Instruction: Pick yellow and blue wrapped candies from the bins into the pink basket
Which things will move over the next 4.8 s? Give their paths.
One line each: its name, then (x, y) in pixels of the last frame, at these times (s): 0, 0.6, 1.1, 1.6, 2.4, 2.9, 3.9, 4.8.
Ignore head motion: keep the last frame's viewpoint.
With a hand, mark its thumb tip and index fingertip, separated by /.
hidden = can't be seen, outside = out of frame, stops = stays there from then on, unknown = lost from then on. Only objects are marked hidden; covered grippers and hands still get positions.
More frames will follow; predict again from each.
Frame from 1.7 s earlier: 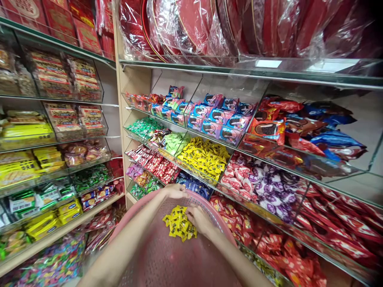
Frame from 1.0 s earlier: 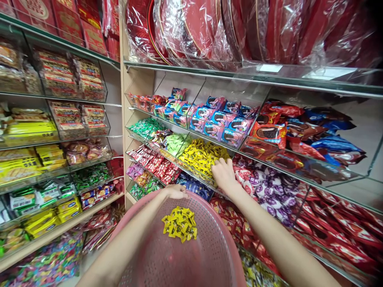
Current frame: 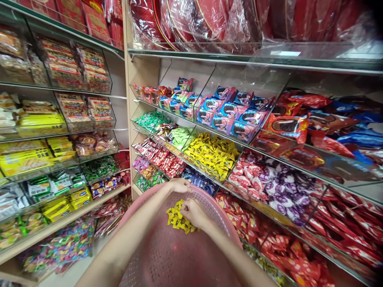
yellow wrapped candy: hidden hidden hidden hidden (189, 201) (177, 206) hidden hidden
left hand: (193, 191)/(187, 192) (194, 192)/(187, 192) (194, 191)/(186, 191) (194, 191)/(185, 191) (197, 180)/(190, 193) (198, 180)/(190, 193) (198, 180)/(189, 193) (197, 183)/(190, 193)
right hand: (184, 210)/(182, 213) (176, 207)/(176, 208) (210, 167)/(212, 169) (225, 165)/(222, 168) (197, 200)/(198, 207) (182, 204)/(181, 208) (213, 156)/(215, 157) (208, 164)/(208, 168)

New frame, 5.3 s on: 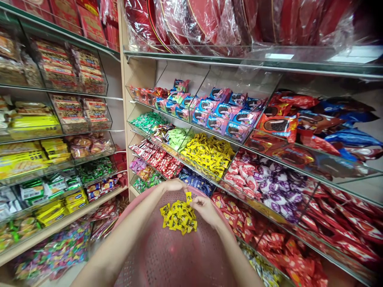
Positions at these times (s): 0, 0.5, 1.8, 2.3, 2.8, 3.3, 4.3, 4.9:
yellow wrapped candy: (189, 198) (184, 204) (185, 203) (185, 201) (177, 207) (176, 207) hidden hidden
left hand: (190, 188)/(188, 193) (188, 199)/(187, 198) (186, 198)/(185, 198) (188, 198)/(185, 197) (197, 192)/(190, 197) (195, 192)/(189, 196) (193, 193)/(187, 195) (189, 190)/(186, 196)
right hand: (190, 203)/(193, 208) (187, 208)/(189, 213) (188, 206)/(189, 212) (190, 205)/(189, 210) (178, 209)/(178, 214) (176, 209)/(179, 215) (218, 161)/(217, 164) (184, 206)/(184, 210)

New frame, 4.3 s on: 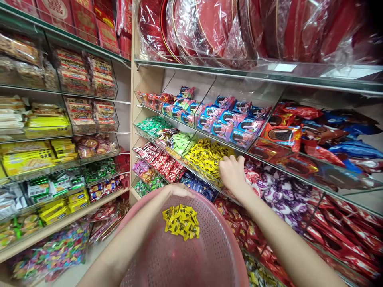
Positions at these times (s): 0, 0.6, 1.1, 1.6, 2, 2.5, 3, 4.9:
yellow wrapped candy: hidden hidden hidden hidden hidden (214, 168) (189, 199) hidden
right hand: (221, 166)/(220, 169) (186, 210)/(186, 214) (182, 207)/(182, 212) (202, 177)/(205, 181) (218, 176)/(215, 175) (216, 169)/(216, 171) (194, 194)/(192, 199) (203, 180)/(202, 182)

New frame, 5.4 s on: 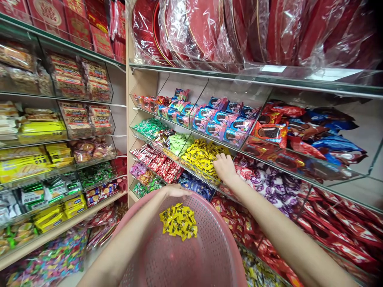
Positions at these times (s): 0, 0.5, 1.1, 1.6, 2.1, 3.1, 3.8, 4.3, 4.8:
pink plastic basket: (177, 255) (177, 255) (176, 254) (175, 253) (174, 251) (172, 248) (170, 248) (169, 249) (171, 254)
yellow wrapped candy: hidden hidden hidden hidden hidden hidden hidden (207, 154) (186, 188)
left hand: (193, 193)/(186, 201) (193, 194)/(185, 200) (193, 187)/(185, 201) (191, 188)/(184, 199) (191, 185)/(186, 189) (185, 192)/(181, 196) (183, 190)/(179, 195) (184, 188)/(178, 191) (184, 188)/(179, 190)
right hand: (217, 164)/(216, 165) (218, 159)/(216, 161) (189, 208)/(188, 210) (188, 206)/(187, 209) (195, 205)/(194, 212) (210, 156)/(209, 154) (208, 156)/(205, 153) (207, 151)/(207, 153) (193, 183)/(190, 185)

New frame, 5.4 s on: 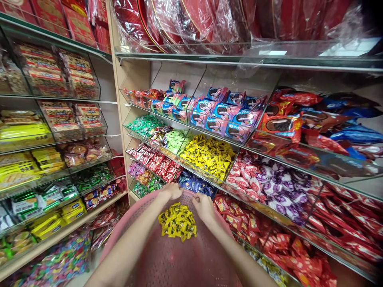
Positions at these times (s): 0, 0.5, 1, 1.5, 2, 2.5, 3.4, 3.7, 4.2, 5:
pink plastic basket: (171, 257) (172, 255) (173, 253) (173, 257) (174, 260) (173, 257) (171, 256) (173, 260) (172, 262) (166, 264)
yellow wrapped candy: hidden hidden hidden (208, 158) (179, 205) (179, 203) hidden hidden hidden hidden
yellow wrapped candy: hidden hidden hidden hidden hidden hidden hidden (204, 159) (195, 171) (191, 210)
right hand: (194, 198)/(192, 202) (207, 159)/(206, 155) (207, 159)/(207, 155) (206, 158)/(205, 158) (182, 207)/(182, 207) (183, 200)/(185, 204) (205, 164)/(202, 152) (205, 163)/(201, 154) (200, 177)/(197, 166) (197, 214)/(190, 201)

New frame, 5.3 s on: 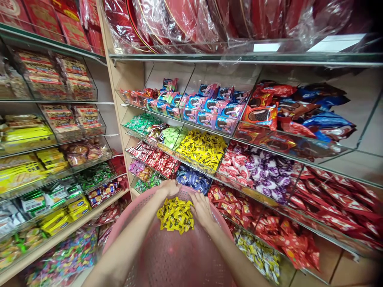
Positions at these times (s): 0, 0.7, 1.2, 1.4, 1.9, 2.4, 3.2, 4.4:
pink plastic basket: (169, 253) (164, 238) (152, 220) (155, 218) (159, 220) (157, 225) hidden (156, 224)
yellow wrapped candy: hidden hidden hidden hidden hidden (206, 151) (175, 178) hidden
right hand: (194, 205)/(189, 193) (196, 201)/(193, 192) (178, 199)/(176, 191) (178, 198)/(175, 190) (201, 151)/(202, 146) (204, 152)/(205, 151) (181, 176)/(181, 173) (205, 149)/(202, 150)

